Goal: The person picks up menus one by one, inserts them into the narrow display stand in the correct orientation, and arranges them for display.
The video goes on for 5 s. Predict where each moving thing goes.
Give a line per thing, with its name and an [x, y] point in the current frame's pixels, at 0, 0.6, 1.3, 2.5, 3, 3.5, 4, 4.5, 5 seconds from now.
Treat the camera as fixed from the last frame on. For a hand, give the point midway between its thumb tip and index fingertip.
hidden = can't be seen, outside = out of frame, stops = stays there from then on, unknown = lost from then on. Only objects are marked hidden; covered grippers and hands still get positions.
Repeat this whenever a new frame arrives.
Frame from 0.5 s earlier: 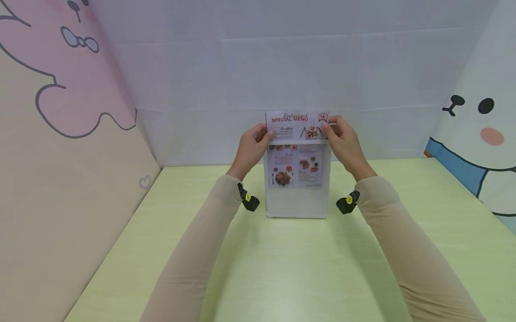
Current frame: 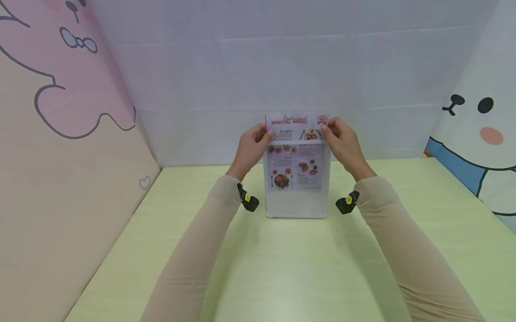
printed special menu sheet: [296, 154] [295, 155] [295, 157] [296, 161] [297, 163] [297, 163] [296, 163] [296, 166] [297, 170]

